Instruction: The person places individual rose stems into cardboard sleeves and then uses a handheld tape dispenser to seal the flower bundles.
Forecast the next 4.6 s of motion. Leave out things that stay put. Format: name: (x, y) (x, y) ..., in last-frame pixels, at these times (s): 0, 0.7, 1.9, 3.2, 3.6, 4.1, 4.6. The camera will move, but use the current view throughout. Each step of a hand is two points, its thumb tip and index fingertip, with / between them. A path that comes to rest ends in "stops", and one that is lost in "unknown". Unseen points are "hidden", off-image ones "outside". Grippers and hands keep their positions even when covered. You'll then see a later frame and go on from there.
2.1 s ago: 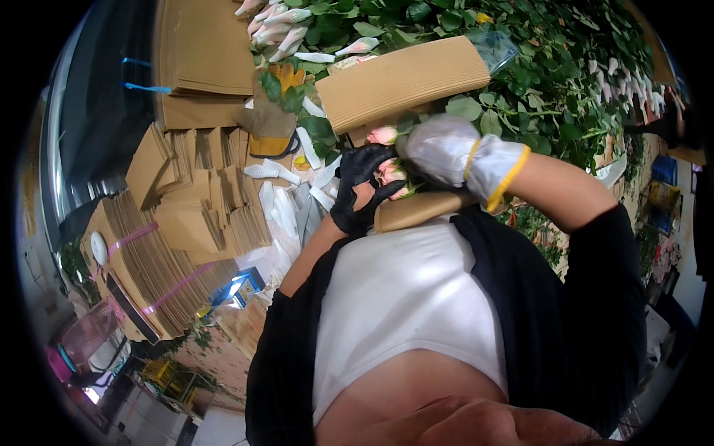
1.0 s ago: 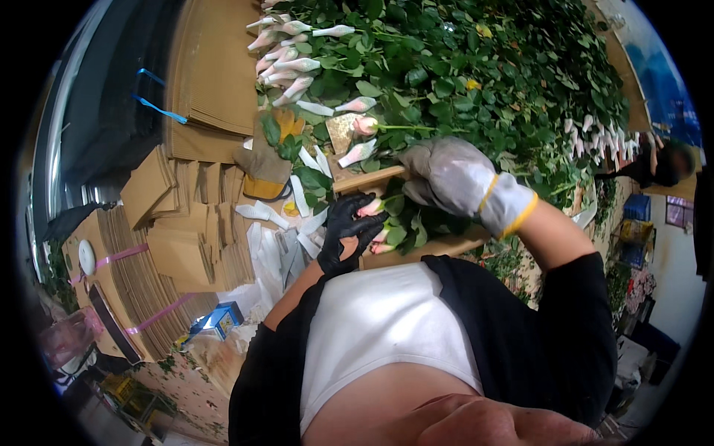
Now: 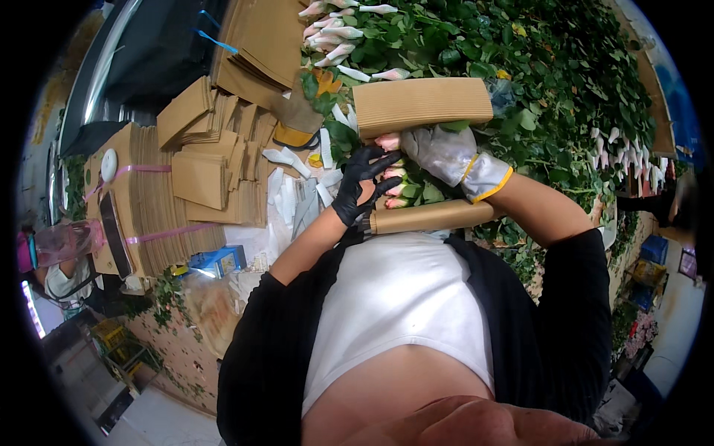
small cardboard divider: (199, 178) (199, 178) (199, 178) (199, 178) (199, 178) (226, 174) (464, 182)
left hand: (395, 181)/(398, 157) (366, 176)/(364, 157) (390, 177)/(388, 151) (374, 164)/(379, 149) (381, 146)/(378, 136) (365, 147)/(370, 132) (364, 132)/(367, 135)
right hand: (425, 141)/(415, 129) (396, 145)/(393, 153) (407, 150)/(404, 141) (406, 184)/(383, 144) (403, 183)/(379, 160) (264, 160)/(236, 151) (472, 155)/(456, 165)

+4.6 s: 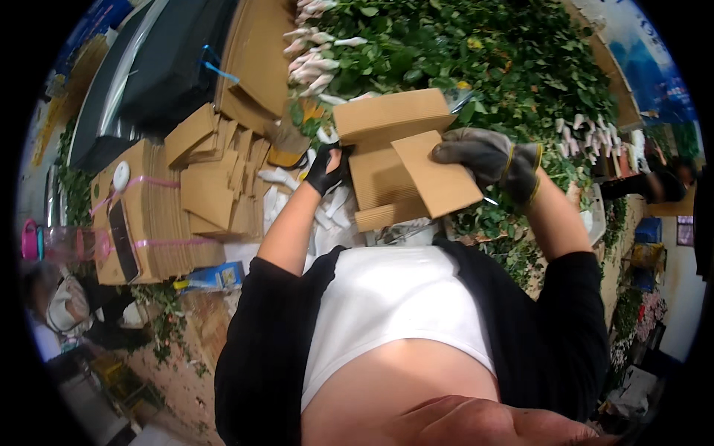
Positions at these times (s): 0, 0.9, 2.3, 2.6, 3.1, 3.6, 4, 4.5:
small cardboard divider: (436, 174) (426, 183) (429, 160) stops
left hand: (349, 149)/(352, 152) (387, 215)/(389, 163) (384, 182)/(403, 162) (393, 187)/(405, 161) (358, 195)/(373, 187) (415, 214)/(423, 172) (354, 84)/(351, 87) (378, 102)/(371, 97)
right hand: (438, 148)/(427, 160) (403, 175)/(419, 175) (419, 211)/(402, 196) (428, 215)/(408, 201) (416, 203)/(411, 197) (487, 99)/(495, 95) (399, 46)/(395, 33) (414, 11)/outside

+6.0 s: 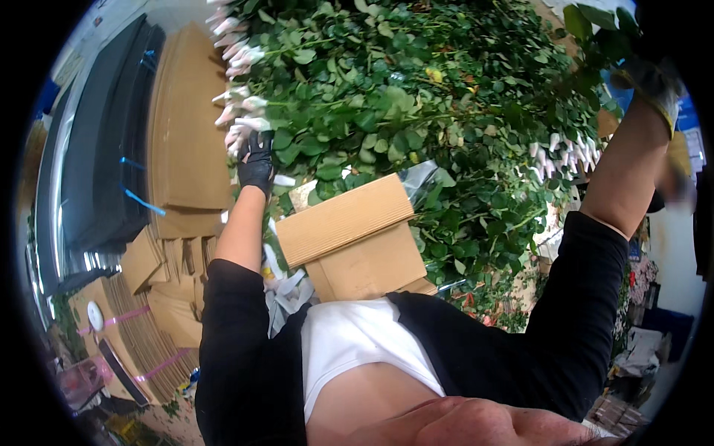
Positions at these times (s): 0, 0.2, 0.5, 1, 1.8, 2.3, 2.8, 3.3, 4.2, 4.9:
bunch of leafy netted roses: hidden (592, 27) (459, 22) (476, 39) (510, 30) (540, 54) (628, 46) (648, 63) (654, 124) (673, 122)
small bunch of netted roses: (254, 125) (253, 107) (233, 166) (255, 142) (255, 142) (255, 142) hidden hidden hidden hidden
rose with white bud net: hidden hidden hidden hidden (270, 39) (238, 24) (265, 138) (269, 142) hidden hidden
left hand: (266, 158)/(269, 135) (256, 127)/(257, 112) (247, 136)/(262, 132) (277, 217)/(280, 186) (266, 76)/(268, 59) (254, 25)/(266, 12) (272, 121)/(264, 98) (264, 142)/(270, 131) (264, 166)/(265, 152) (260, 136)/(260, 125)

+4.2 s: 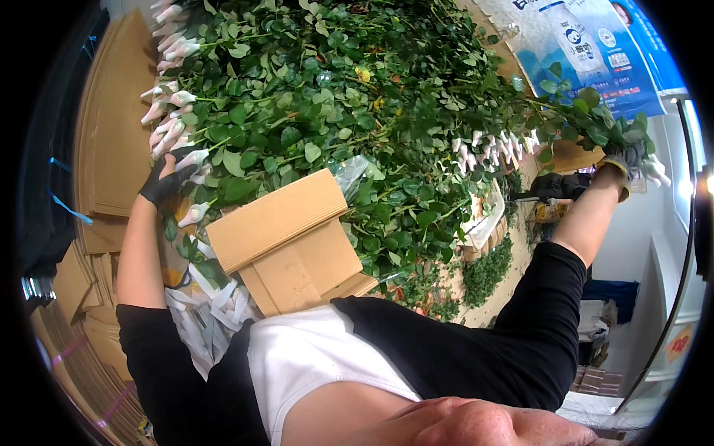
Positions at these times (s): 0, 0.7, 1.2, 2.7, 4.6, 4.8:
bunch of leafy netted roses: (586, 125) (609, 121) hidden hidden hidden hidden
bunch of three pink roses: (201, 163) (204, 149) (202, 185) (292, 300) (286, 287) (283, 284)
left hand: (193, 166)/(194, 152) (193, 131)/(194, 119) (173, 170)/(162, 195) (259, 294)/(272, 275) (289, 309)/(289, 285) (288, 304)/(289, 281)
right hand: (615, 119)/(628, 120) (636, 115)/(653, 107) (296, 217)/(274, 195) (404, 238)/(384, 216) (315, 306)/(310, 298) (326, 296)/(320, 288)

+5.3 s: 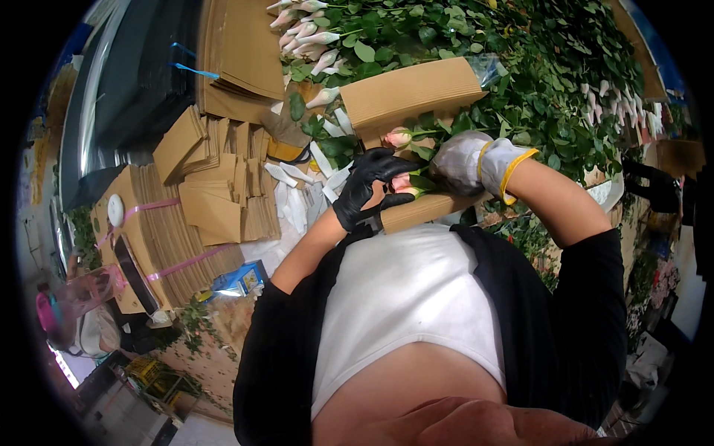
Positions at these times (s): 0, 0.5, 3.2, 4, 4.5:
bunch of three pink roses: (406, 169) (405, 176) (389, 175) (409, 191) (411, 183)
single pink rose: hidden hidden (388, 140) (399, 167) (407, 160)
left hand: (409, 195)/(413, 167) (410, 200)/(409, 177) (390, 181)/(389, 160) (403, 184)/(401, 156) (407, 182)/(409, 161)
right hand: (452, 182)/(448, 177) (423, 171)/(427, 161) (423, 156)/(414, 143) (435, 169)/(414, 154) unknown

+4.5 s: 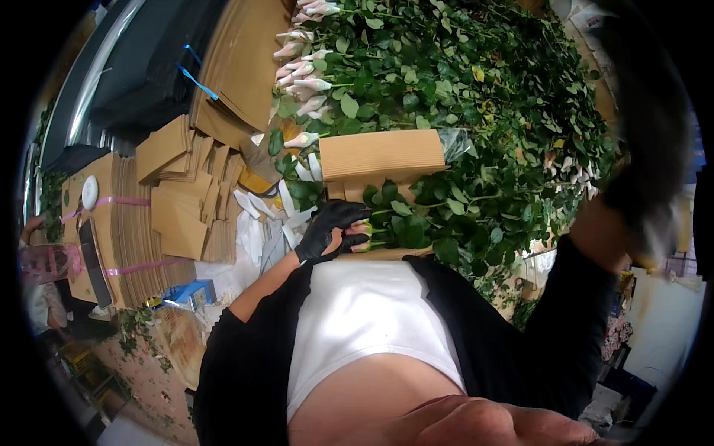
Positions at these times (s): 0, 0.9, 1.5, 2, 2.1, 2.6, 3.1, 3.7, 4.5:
rose with white bud net: hidden hidden (301, 146) (320, 113) (317, 82) hidden hidden hidden hidden
single pink rose: hidden hidden hidden hidden hidden outside (587, 121) (373, 216) (376, 204)
left hand: (362, 235)/(368, 216) (359, 241)/(365, 217) (361, 251)/(366, 222) (362, 250)/(365, 222) (362, 250)/(366, 222) (361, 249)/(367, 223) (363, 238)/(365, 211) (355, 216)/(359, 216) (357, 227)/(368, 215)
right hand: (602, 76)/(588, 35) (385, 220)/(345, 192) (442, 144)/(440, 138) (454, 110)/(445, 101) (421, 87)/(408, 74) (472, 22)/(462, 18) (571, 158)/(563, 137) (400, 232)/(397, 216) (428, 206)/(393, 191)

